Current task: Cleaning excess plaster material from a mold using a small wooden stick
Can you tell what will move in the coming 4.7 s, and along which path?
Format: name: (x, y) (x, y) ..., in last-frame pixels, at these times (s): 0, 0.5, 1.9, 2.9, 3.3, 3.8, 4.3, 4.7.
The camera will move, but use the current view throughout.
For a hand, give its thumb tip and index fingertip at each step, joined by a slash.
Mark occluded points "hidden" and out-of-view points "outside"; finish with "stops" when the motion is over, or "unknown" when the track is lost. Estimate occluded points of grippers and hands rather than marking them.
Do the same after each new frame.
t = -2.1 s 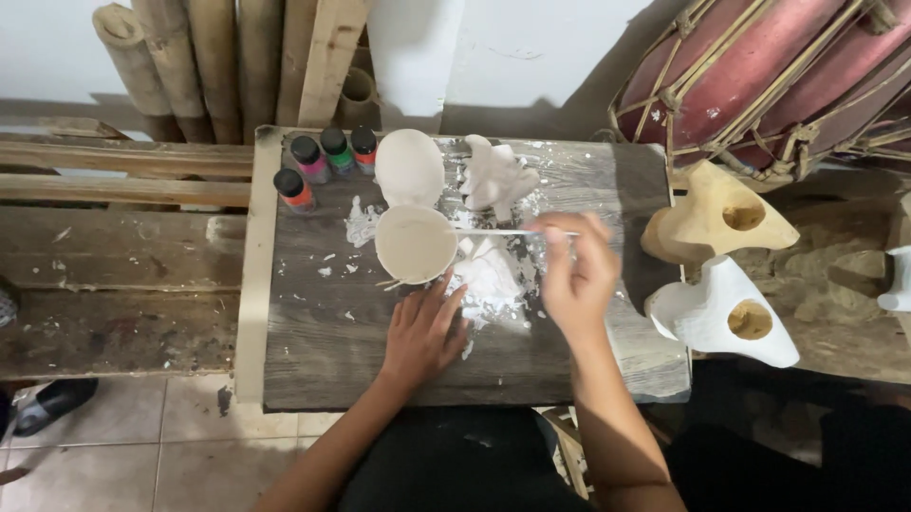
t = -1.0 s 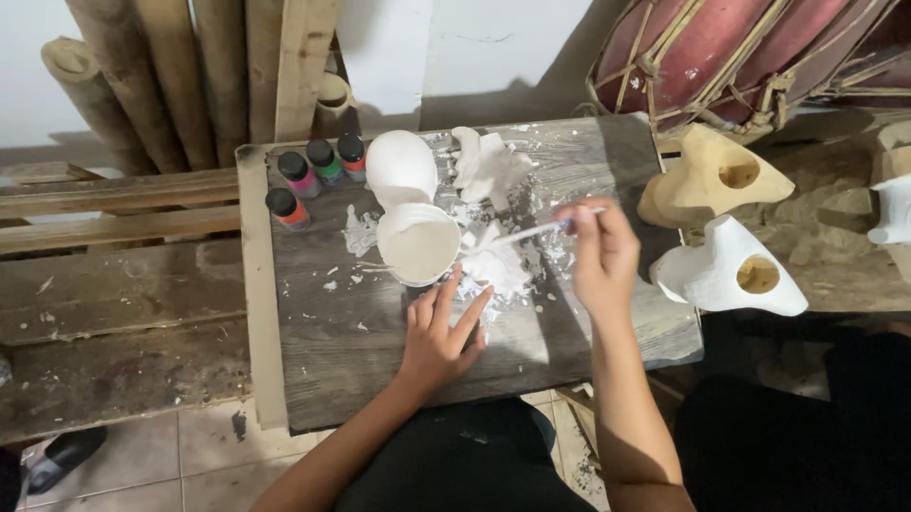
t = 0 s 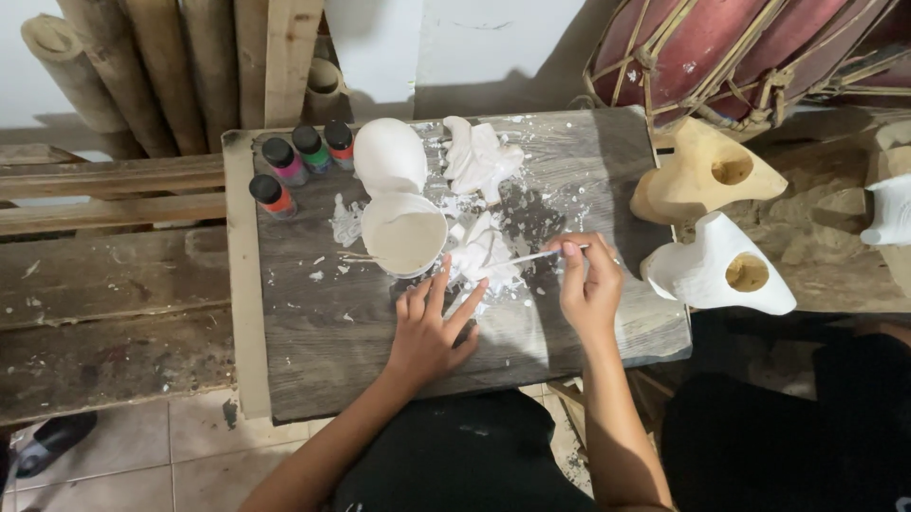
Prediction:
thin white paintbrush: (530, 257) (531, 255) (530, 267) (559, 257) (562, 255) (561, 258) (560, 252) (527, 221)
left hand: (476, 323)/(488, 283) (474, 322)/(488, 282) (475, 321)/(496, 289) (467, 317)/(471, 285) (463, 319)/(472, 287) stops
right hand: (570, 237)/(551, 250) (570, 233)/(553, 248) (561, 251)/(550, 262) (613, 261)/(601, 260) (608, 268)/(601, 261) (609, 265)/(600, 262) (606, 255)/(593, 250) (584, 210)/(563, 211)

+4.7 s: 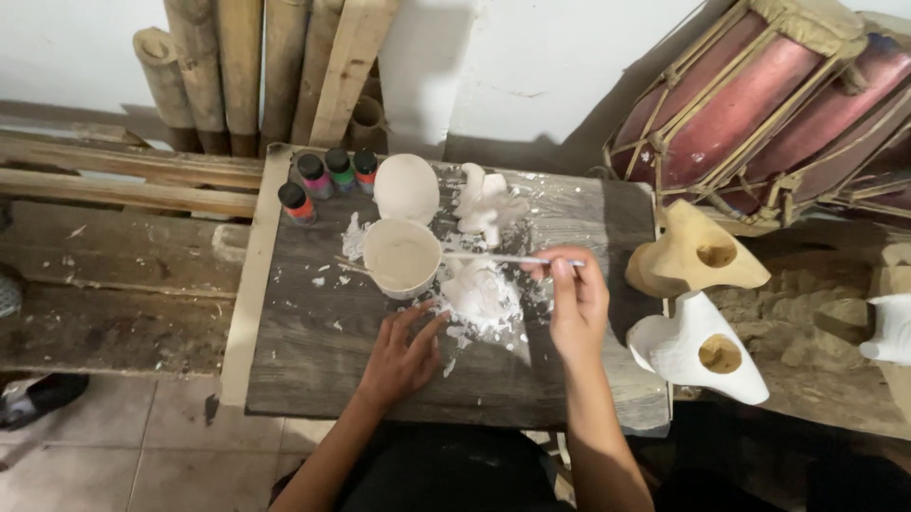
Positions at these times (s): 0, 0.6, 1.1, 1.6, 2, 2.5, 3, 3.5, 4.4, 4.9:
thin white paintbrush: (505, 257) hidden hidden (439, 239) (525, 261) (518, 276) (533, 305) (530, 289) (542, 301) (543, 292)
right hand: (557, 256)/(539, 254) (397, 252)/(396, 249) (394, 258)/(396, 260) (467, 225)/(455, 224) (569, 249)/(548, 253) (556, 267)/(539, 270) (577, 298)/(559, 300) (559, 283)/(541, 284) (578, 295)/(561, 298) (569, 285)/(552, 288)

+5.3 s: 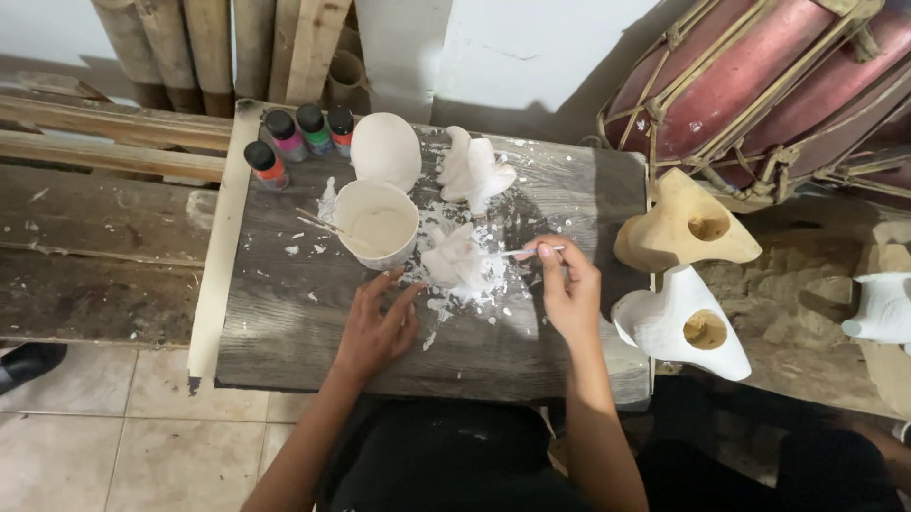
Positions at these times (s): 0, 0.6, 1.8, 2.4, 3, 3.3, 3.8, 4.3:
thin white paintbrush: (515, 252) (508, 243) (503, 248) (425, 210) (375, 212) (380, 212) (464, 207) (524, 246)
right hand: (541, 243)/(524, 246) (540, 232)/(522, 237) (530, 235)/(514, 244) (449, 200)/(439, 201) (375, 214)/(375, 218) (384, 214)/(382, 215) (516, 193)/(496, 200) (582, 239)/(562, 244)

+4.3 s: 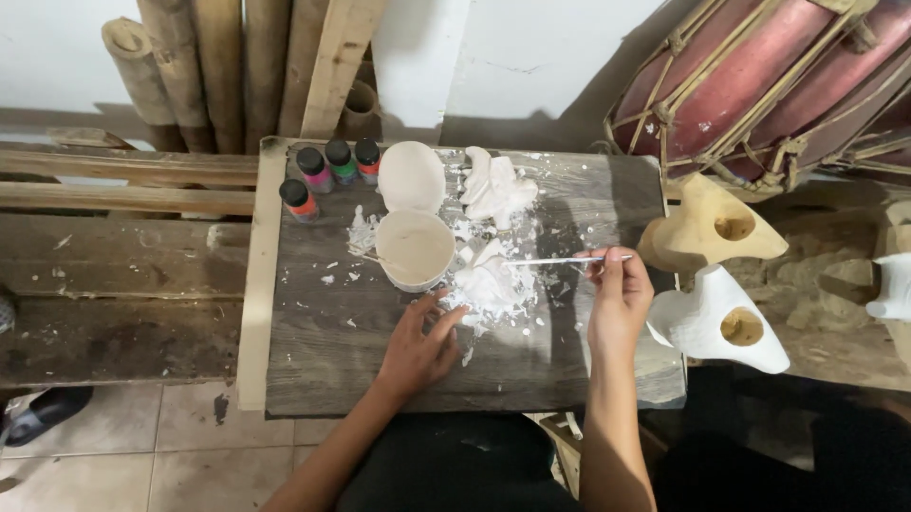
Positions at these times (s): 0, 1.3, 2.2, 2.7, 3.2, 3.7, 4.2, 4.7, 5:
thin white paintbrush: (561, 260) (554, 260) (560, 258) (552, 257) (557, 267) (564, 274) (563, 268) (568, 276) (571, 282)
right hand: (618, 250)/(599, 256) (598, 248)/(580, 257) (604, 247)/(587, 255) (593, 245)/(575, 254) (597, 252)/(578, 261) (603, 258)/(584, 269) (597, 253)/(579, 264) (605, 260)/(586, 271) (611, 265)/(591, 276)

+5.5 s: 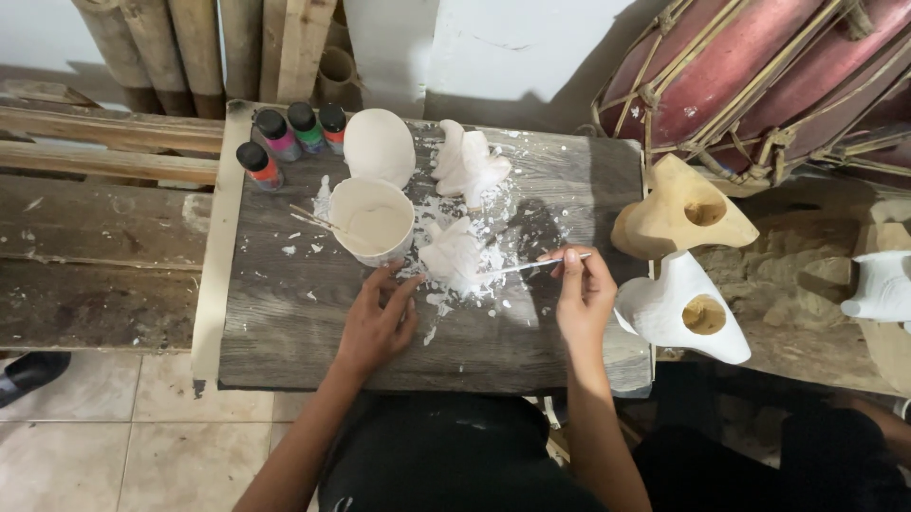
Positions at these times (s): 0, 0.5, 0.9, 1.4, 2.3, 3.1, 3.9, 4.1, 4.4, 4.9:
thin white paintbrush: (532, 265) (506, 223) (387, 208) (385, 208) (504, 235) (502, 231) (498, 236) (487, 227) stops
right hand: (572, 248)/(552, 259) (543, 203)/(522, 216) (388, 205)/(380, 204) (383, 203)/(380, 207) (555, 221)/(537, 228) (550, 217)/(534, 226) (539, 221)/(523, 234) (530, 211)/(515, 222) stops

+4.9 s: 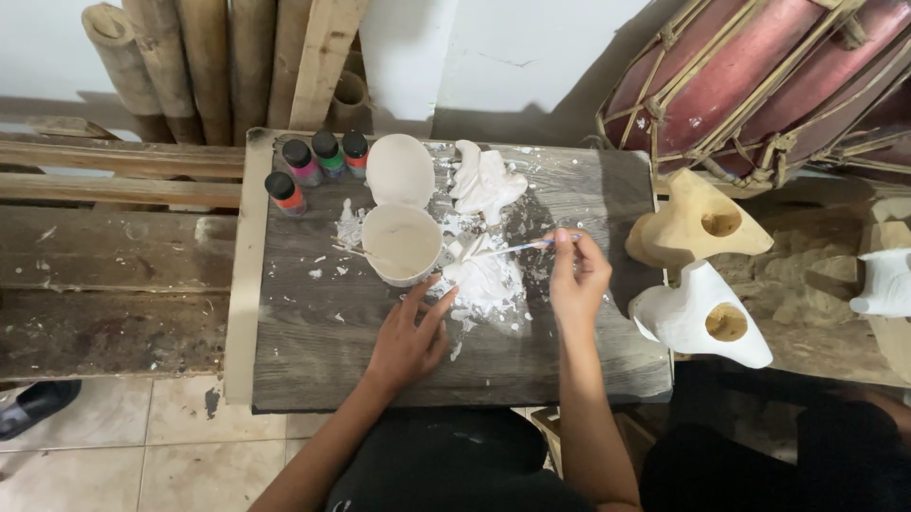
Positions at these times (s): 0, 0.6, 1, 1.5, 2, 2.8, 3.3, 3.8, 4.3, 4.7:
thin white paintbrush: (518, 247) (519, 260) (528, 254) (523, 263) (548, 267) (554, 259) (554, 279) (492, 239) (407, 233) (446, 231)
right hand: (562, 230)/(548, 240) (560, 237)/(546, 251) (560, 237)/(544, 248) (562, 242)/(548, 255) (583, 244)/(567, 258) (581, 240)/(567, 254) (587, 257)/(572, 270) (544, 214)/(534, 227) (404, 238)/(408, 239) (479, 199)/(467, 204)

